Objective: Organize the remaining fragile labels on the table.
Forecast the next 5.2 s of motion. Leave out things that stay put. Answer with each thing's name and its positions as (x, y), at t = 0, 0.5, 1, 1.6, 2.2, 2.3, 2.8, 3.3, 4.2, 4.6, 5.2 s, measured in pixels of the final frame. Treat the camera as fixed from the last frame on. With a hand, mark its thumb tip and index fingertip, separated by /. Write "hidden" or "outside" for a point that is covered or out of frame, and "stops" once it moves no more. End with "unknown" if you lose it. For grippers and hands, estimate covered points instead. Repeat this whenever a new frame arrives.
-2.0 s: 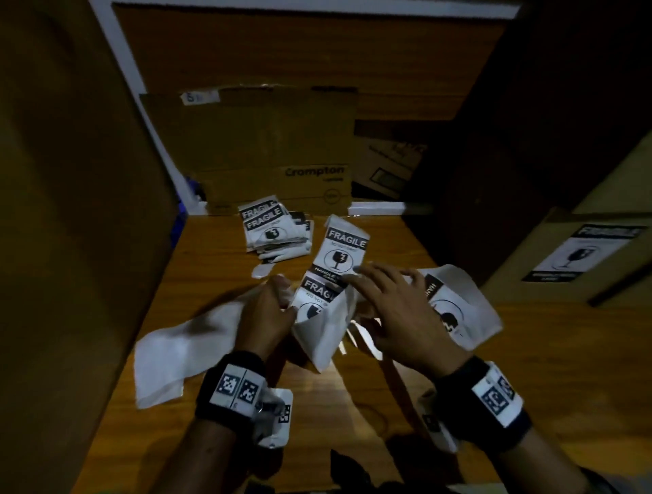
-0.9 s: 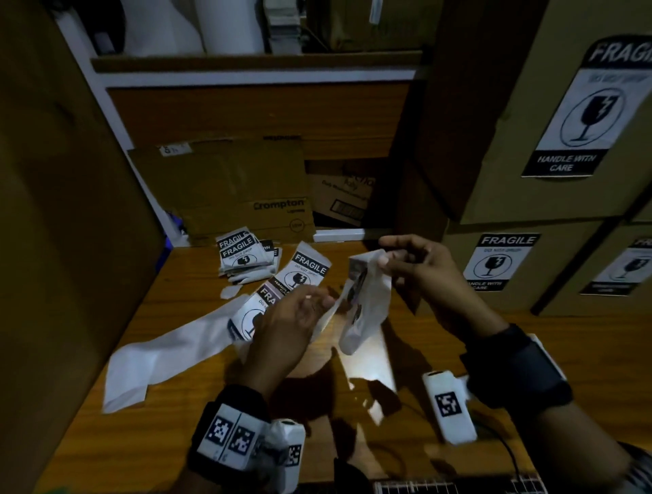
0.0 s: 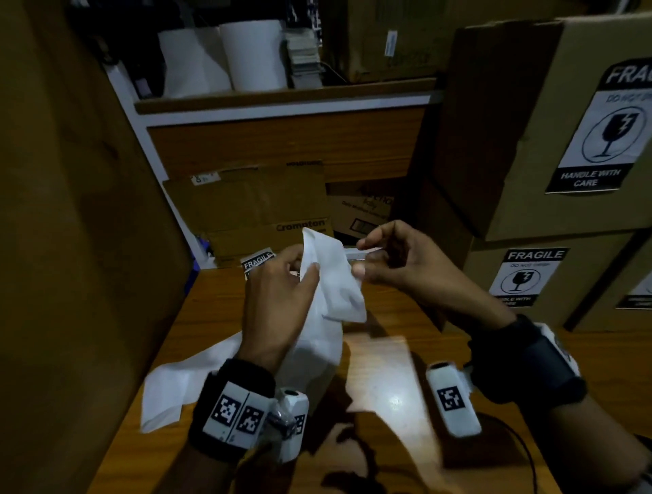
strip of fragile labels: (321, 326) (298, 307) (310, 302) (289, 309) (302, 289) (302, 290) (313, 286) (300, 247) (314, 214) (235, 182) (281, 178)
left hand: (313, 259)/(315, 242) (287, 248)/(266, 206) (309, 250)/(301, 201) (272, 215)/(270, 200) (285, 218)/(280, 208) (289, 218)/(283, 208) (322, 219)/(317, 203) (273, 142)/(253, 118) (329, 211)/(322, 232) (223, 142)/(238, 161) (138, 40)/(90, 41)
right hand: (353, 276)/(365, 241) (365, 257)/(368, 236) (366, 194)/(368, 156) (380, 235)/(376, 179) (386, 188)/(385, 170) (387, 183)/(386, 168) (381, 168)/(374, 164) (337, 188)/(334, 177) (299, 70)/(306, 67) (314, 130)/(319, 126) (297, 102)/(304, 79)

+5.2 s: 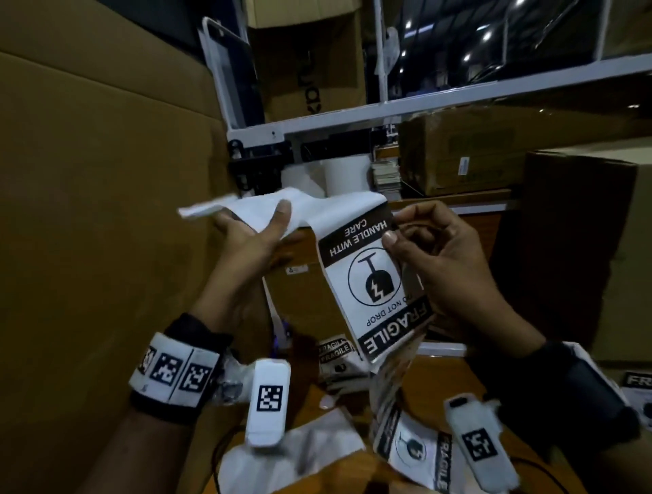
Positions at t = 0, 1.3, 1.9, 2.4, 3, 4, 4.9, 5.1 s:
strip of fragile labels: (373, 290) (387, 359) (370, 371) (382, 370) (391, 363) (402, 339) (373, 398) (358, 393)
left hand: (285, 199)/(254, 198) (358, 253)/(353, 240) (353, 264)/(345, 251) (362, 265)/(353, 255) (347, 249)/(342, 238) (363, 288)/(349, 273) (371, 302)/(378, 287) (375, 308)/(381, 286)
right hand: (391, 237)/(396, 221) (390, 254)/(380, 227) (384, 272)/(383, 256) (396, 275)/(391, 257) (400, 259)/(416, 201) (473, 208)/(481, 199) (407, 290)/(399, 286) (404, 287)/(397, 284)

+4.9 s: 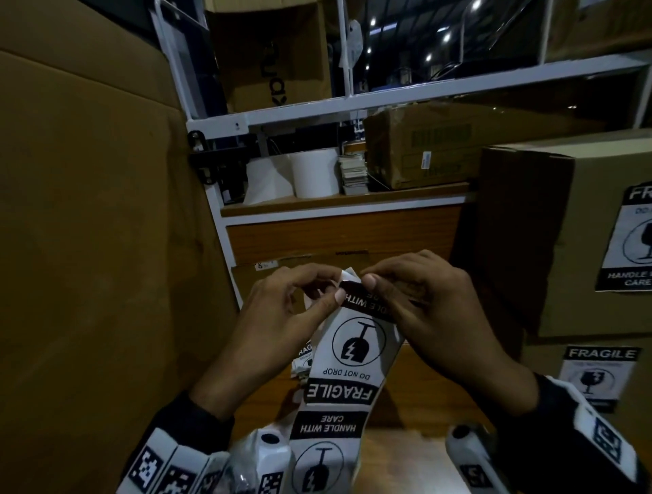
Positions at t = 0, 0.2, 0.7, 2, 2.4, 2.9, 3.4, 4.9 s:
strip of fragile labels: (342, 387) (328, 383) (327, 393) (332, 400) (298, 380) (291, 362) (299, 362) (281, 408)
left hand: (339, 293)/(345, 278) (342, 299)/(348, 277) (351, 308)/(348, 302) (333, 301)/(325, 308) (312, 316)/(304, 321) (293, 296)/(295, 290) (302, 284)/(305, 283) (245, 279)/(247, 280)
right hand: (373, 280)/(365, 276) (370, 276)/(364, 274) (362, 278)/(360, 289) (350, 275)/(351, 283) (410, 226)/(407, 227) (434, 257)/(417, 249) (342, 283)/(343, 263) (399, 295)/(387, 302)

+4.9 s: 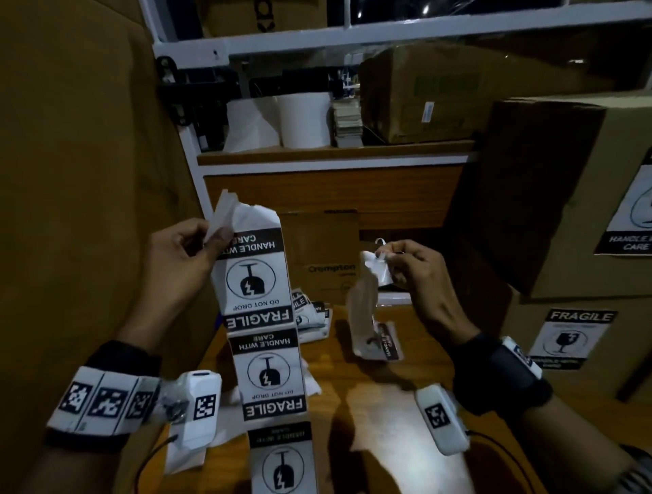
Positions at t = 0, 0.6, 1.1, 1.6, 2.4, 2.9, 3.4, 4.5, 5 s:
strip of fragile labels: (267, 367) (269, 372) (282, 384) (287, 389) (287, 389) (287, 389) (287, 389) (287, 389) (302, 374)
torn scrap of damaged labels: (369, 306) (364, 348) (376, 342) (360, 312) (337, 357) outside outside hidden hidden
left hand: (227, 231)/(230, 233) (225, 256)/(222, 243) (272, 300)/(271, 255) (325, 258)/(332, 235) (267, 353)/(299, 336) unknown
right hand: (393, 255)/(380, 262) (385, 330)/(395, 314) (420, 264)/(410, 267) (383, 261)/(366, 255) (374, 307)/(325, 313) unknown

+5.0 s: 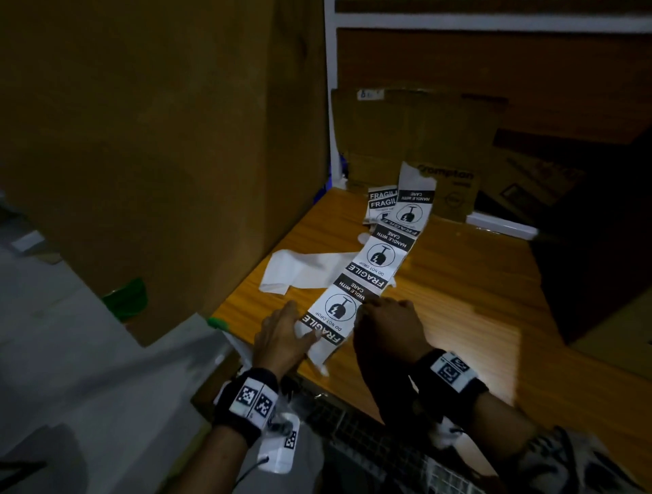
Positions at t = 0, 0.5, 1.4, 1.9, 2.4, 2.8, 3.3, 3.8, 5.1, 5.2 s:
strip of fragile labels: (380, 257) (385, 256) (405, 275) (398, 271) (417, 189) (433, 167) (422, 148) (418, 158) (381, 156) (368, 164)
left hand: (322, 331)/(301, 313) (324, 335)/(310, 316) (312, 329)/(306, 318) (315, 207)/(329, 213) outside/(311, 5) outside outside (427, 16)/outside (407, 3)/outside (402, 13)/outside
right hand: (361, 330)/(365, 326) (350, 314)/(342, 280) (343, 310)/(330, 287) (353, 209)/(356, 199) (443, 64)/(449, 22) (461, 41)/outside (437, 27)/outside (446, 28)/(456, 1) (444, 21)/outside (448, 22)/outside

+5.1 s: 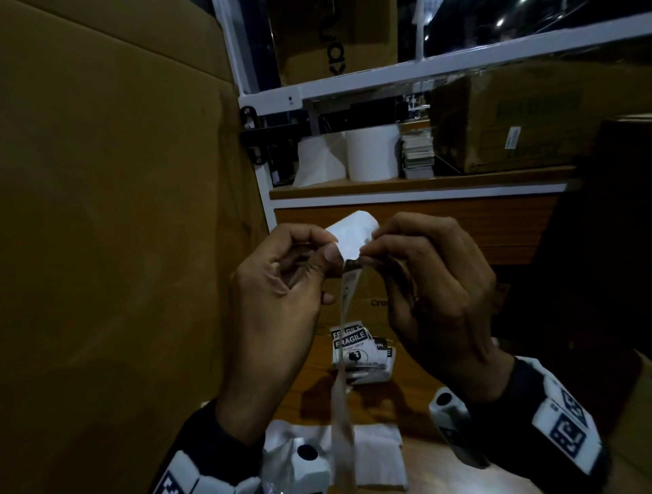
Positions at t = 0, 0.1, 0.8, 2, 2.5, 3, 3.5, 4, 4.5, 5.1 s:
strip of fragile labels: (342, 356) (331, 367) (355, 350) (324, 372) (324, 378) (325, 385) (324, 379) (328, 343) (331, 377) (338, 350)
left hand: (335, 251)/(335, 244) (332, 255)/(333, 248) (319, 267)/(295, 252) (300, 330)/(284, 332) (315, 338)/(303, 333) (319, 328)/(304, 315) (307, 333)/(300, 349) (298, 329)/(299, 337) (322, 341)/(325, 329) (316, 334)/(318, 334)
right hand: (368, 259)/(376, 239) (371, 260)/(379, 244) (354, 257)/(348, 274) (338, 339)/(327, 354) (333, 326)/(333, 324) (325, 345)/(322, 333) (337, 332)/(358, 335) (355, 318)/(335, 327) (336, 335)/(331, 329) (372, 310)/(390, 303)

